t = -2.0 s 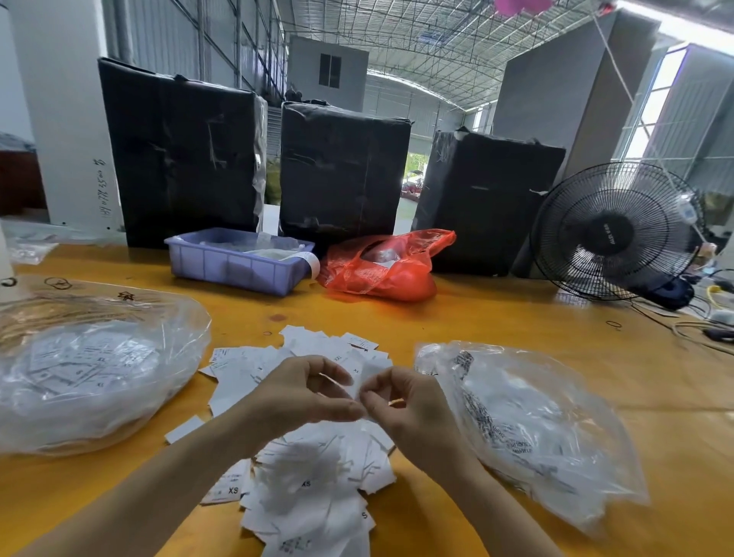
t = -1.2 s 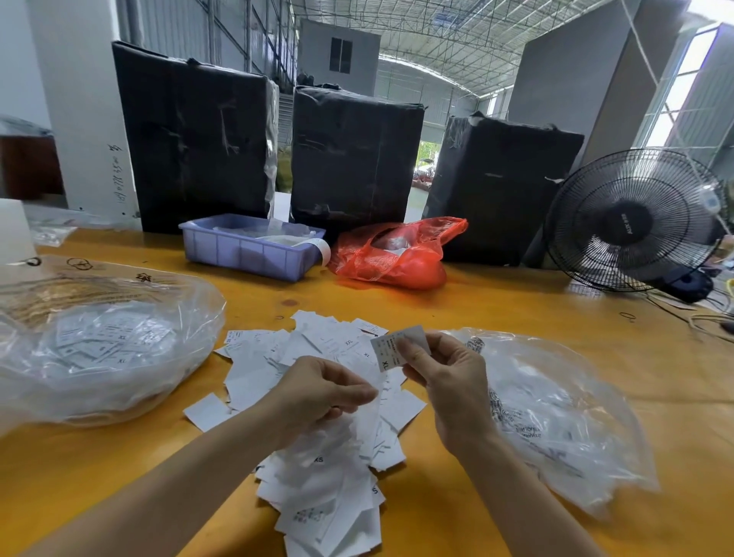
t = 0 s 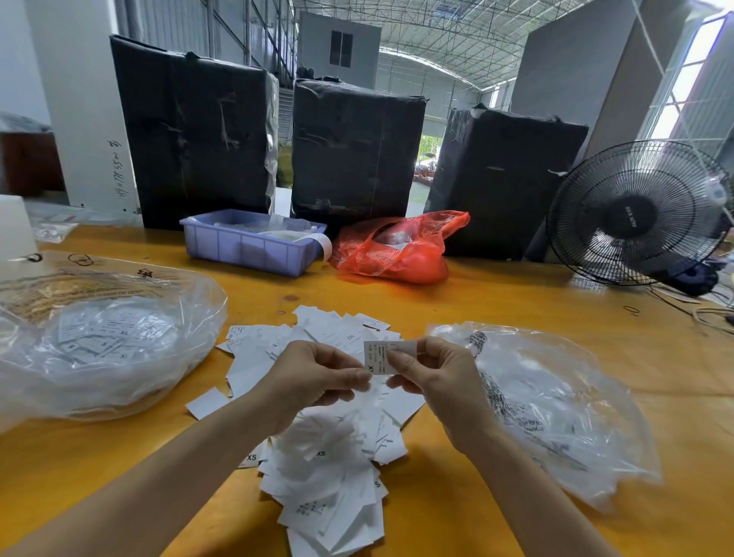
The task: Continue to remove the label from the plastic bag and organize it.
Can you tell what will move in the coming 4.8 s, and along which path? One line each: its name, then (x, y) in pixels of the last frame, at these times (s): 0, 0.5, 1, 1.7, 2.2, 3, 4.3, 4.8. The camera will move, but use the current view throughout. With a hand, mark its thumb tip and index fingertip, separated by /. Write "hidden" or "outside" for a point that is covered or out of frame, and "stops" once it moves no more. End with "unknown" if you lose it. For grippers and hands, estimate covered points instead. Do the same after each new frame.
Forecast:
white printed garment label: (389, 356) (390, 361) (400, 345) (397, 351) (391, 366) (361, 392) hidden hidden
left hand: (371, 378)/(365, 373) (366, 347)/(373, 365) (373, 358)/(381, 374) (371, 359)/(377, 367) (369, 359)/(377, 370) (372, 362)/(382, 376) unknown
right hand: (388, 354)/(387, 353) (389, 358)/(384, 360) (399, 342)/(395, 345) (396, 345)/(395, 352) (386, 365)/(386, 370) (380, 370)/(363, 376) unknown

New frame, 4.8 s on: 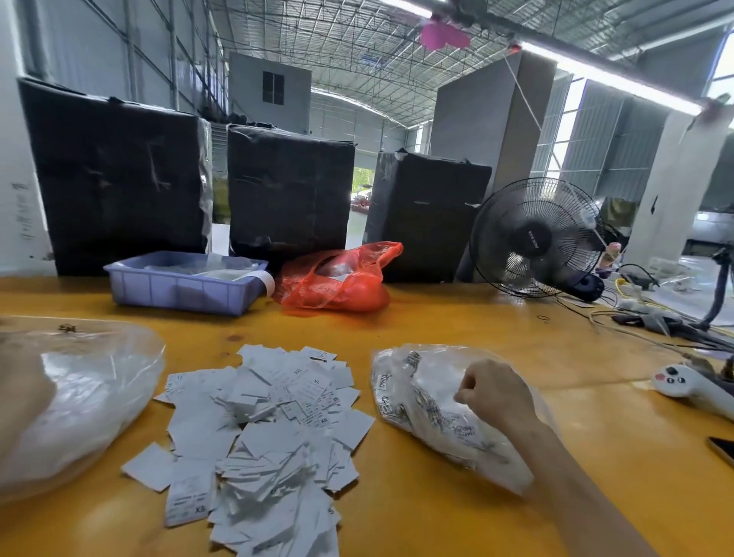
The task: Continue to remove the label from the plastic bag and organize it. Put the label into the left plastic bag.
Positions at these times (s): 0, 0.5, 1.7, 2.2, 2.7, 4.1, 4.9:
white printed garment label: hidden hidden hidden hidden (305, 397) (327, 401) (329, 356)

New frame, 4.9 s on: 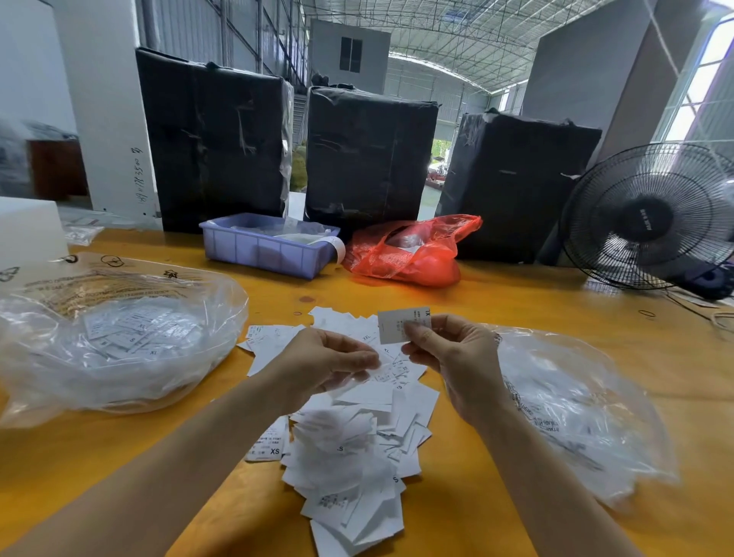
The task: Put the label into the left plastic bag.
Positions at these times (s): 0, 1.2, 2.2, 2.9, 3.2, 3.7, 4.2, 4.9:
white printed garment label: (404, 325) (405, 326) (398, 330) (401, 331) (403, 326) (395, 335) (396, 340) (399, 334)
left hand: (379, 364)/(378, 360) (372, 358)/(373, 353) (377, 360)/(377, 358) (374, 354)/(364, 342) (376, 358)/(363, 339) stops
right hand: (404, 327)/(406, 326) (406, 326)/(407, 325) (399, 331)/(402, 331) (402, 332)/(405, 331) (403, 327)/(406, 326) (395, 338)/(400, 336) (395, 344)/(396, 342) (400, 336)/(401, 336)

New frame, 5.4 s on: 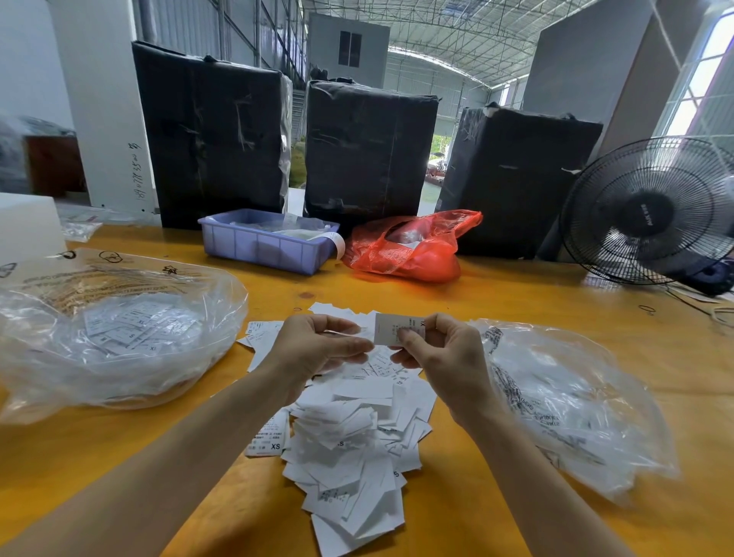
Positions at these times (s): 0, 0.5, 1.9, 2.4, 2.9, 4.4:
white printed garment label: (399, 331) (391, 340) (393, 347) (382, 362) (364, 358) hidden
left hand: (373, 349)/(360, 333) (369, 343)/(357, 331) (371, 353)/(366, 341) (378, 356)/(374, 346) (374, 341)/(370, 334) (234, 288)/(224, 287)
right hand: (400, 332)/(403, 334) (390, 344)/(393, 344) (381, 353)/(385, 347) (375, 372)/(383, 355) (381, 353)/(387, 342) (376, 368)/(369, 362)

